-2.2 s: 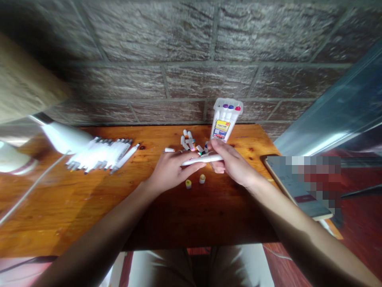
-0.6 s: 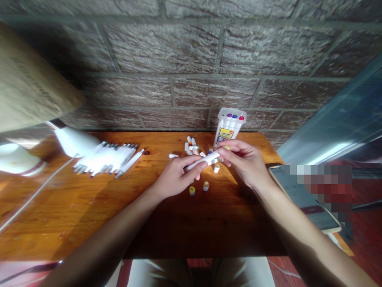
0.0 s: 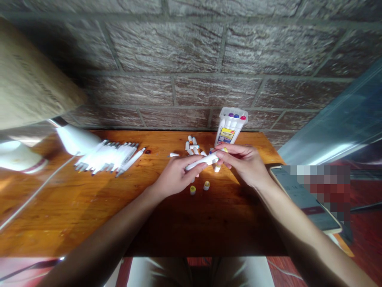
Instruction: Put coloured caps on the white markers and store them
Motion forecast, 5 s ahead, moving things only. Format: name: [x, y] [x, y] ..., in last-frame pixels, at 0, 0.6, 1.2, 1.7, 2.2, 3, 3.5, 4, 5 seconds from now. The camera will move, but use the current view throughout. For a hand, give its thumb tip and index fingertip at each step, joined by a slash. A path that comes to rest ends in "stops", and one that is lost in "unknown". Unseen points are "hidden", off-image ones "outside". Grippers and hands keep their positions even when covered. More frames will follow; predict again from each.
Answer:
white marker with yellow caps: [206, 160] [217, 174] [221, 183] [221, 184] [222, 184] [206, 163] [204, 150] [199, 151] [201, 161]
left hand: [205, 166]/[207, 163] [211, 180]/[215, 167] [214, 188]/[216, 179] [216, 190]/[215, 180] [215, 191]/[217, 183] [204, 168]/[205, 158] [198, 151]/[193, 144] [191, 145]/[194, 139] [197, 153]/[196, 138]
right hand: [217, 156]/[215, 148] [258, 125]/[218, 143] [249, 132]/[218, 154] [250, 138]/[225, 164] [251, 138]/[233, 168] [218, 151]/[220, 162] [222, 150]/[218, 154] [208, 174]/[208, 168] [205, 170]/[208, 178]

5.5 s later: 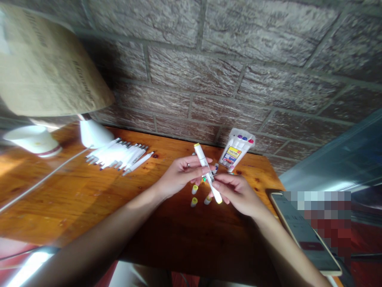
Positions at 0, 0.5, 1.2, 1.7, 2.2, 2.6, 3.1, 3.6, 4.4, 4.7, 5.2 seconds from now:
white marker with yellow caps: [208, 173] [209, 172] [230, 163] [233, 162] [231, 161] [229, 164] [228, 164] [234, 163] [255, 156] [292, 128] [274, 108]
left hand: [209, 171]/[213, 162] [211, 175]/[217, 162] [210, 177]/[218, 159] [195, 153]/[218, 169] [207, 164]/[218, 169] [211, 166]/[211, 193] [217, 181]/[215, 188] [221, 194]/[222, 190] [212, 171]/[212, 183] [202, 156]/[207, 169] [199, 148]/[201, 160]
right hand: [211, 185]/[208, 190] [212, 184]/[205, 186] [228, 176]/[222, 173] [228, 174]/[225, 167] [227, 175]/[223, 167] [225, 178]/[220, 169] [223, 178]/[218, 170] [235, 167]/[225, 164] [257, 157]/[261, 148] [300, 125]/[300, 128] [280, 102]/[293, 103]

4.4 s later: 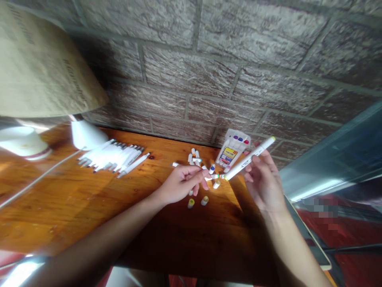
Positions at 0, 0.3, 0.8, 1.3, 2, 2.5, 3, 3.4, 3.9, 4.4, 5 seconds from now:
white marker with yellow caps: [250, 158] [285, 131] [267, 112] [251, 122] [234, 133] [230, 139] stops
left hand: [209, 173]/[208, 185] [199, 159]/[204, 172] [196, 150]/[198, 162] [189, 150]/[190, 167] [190, 154]/[193, 167] [191, 155]/[193, 168] [191, 155]/[192, 170] [190, 155]/[189, 173] [193, 155]/[191, 148] [193, 156]/[193, 151] [186, 150]/[185, 147]
right hand: [252, 159]/[257, 150] [293, 128]/[293, 131] [274, 106]/[286, 107] unknown

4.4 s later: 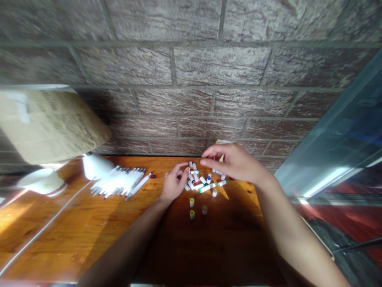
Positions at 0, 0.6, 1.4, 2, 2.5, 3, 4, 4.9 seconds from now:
white dual-tip marker with grey end: [140, 185] [140, 185] [140, 185] [140, 185] [140, 185] [140, 185] [159, 180] [194, 177]
left hand: [188, 170]/[188, 165] [181, 165]/[181, 162] [184, 166]/[185, 164] [184, 167]/[185, 164] [186, 167]/[187, 165] [184, 172]/[184, 171] [166, 176]/[167, 165] [194, 174]/[189, 157]
right hand: [202, 163]/[203, 163] [183, 203]/[184, 203] [199, 182]/[197, 176] [210, 179]/[204, 174] [225, 177]/[223, 177] [215, 174]/[214, 174] [201, 178]/[203, 171] [196, 188]/[195, 188]

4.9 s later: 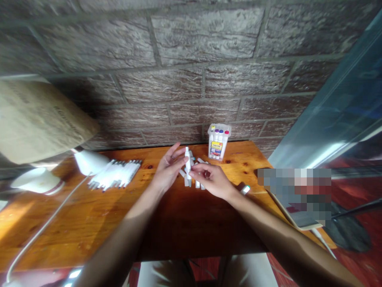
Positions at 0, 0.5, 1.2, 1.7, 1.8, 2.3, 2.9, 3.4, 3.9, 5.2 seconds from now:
white dual-tip marker with grey end: [187, 162] [187, 163] [176, 158] [177, 157] [177, 158] [174, 163] [178, 168] [181, 170] [204, 180] [200, 180]
white cap with teal top: hidden hidden [218, 172] [220, 161] [218, 163] [214, 167] hidden hidden hidden hidden
left hand: [188, 159]/[182, 143] [191, 156]/[196, 159] [180, 150]/[186, 152] [179, 152]/[184, 150] [181, 154]/[185, 151] [185, 166]/[184, 160] [192, 174]/[187, 164] [197, 176]/[191, 166] [211, 182]/[213, 176] [206, 174]/[214, 170]
right hand: [191, 173]/[190, 173] [214, 179]/[214, 181] [218, 181]/[216, 176] [217, 164]/[214, 161] [216, 165]/[212, 161] [214, 163]/[213, 159] [198, 170]/[194, 169] [198, 164]/[197, 166] [212, 175]/[207, 173] [209, 169]/[202, 170]

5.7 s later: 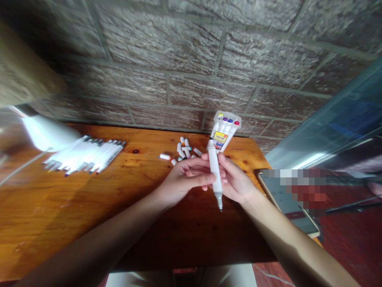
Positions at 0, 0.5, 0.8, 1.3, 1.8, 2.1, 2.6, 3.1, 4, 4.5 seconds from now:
white dual-tip marker with grey end: [215, 171] [215, 171] [215, 166] [212, 173] [198, 157] [202, 165] [209, 161] [209, 162] [208, 171] [208, 181]
left hand: [218, 178]/[221, 168] [218, 180]/[220, 171] [212, 168]/[211, 174] [207, 174]/[220, 170] [199, 149]/[203, 153] [203, 153]/[207, 159] [205, 160]/[214, 149] [206, 160]/[217, 152] [209, 169]/[214, 162] [211, 184]/[215, 172]
right hand: [217, 153]/[200, 159] [217, 160]/[204, 161] [218, 154]/[208, 156] [214, 156]/[210, 160] [217, 161]/[210, 160] [207, 170]/[201, 169] [213, 165]/[208, 165] [213, 167]/[208, 165] [209, 179]/[203, 176] [210, 198]/[200, 185]

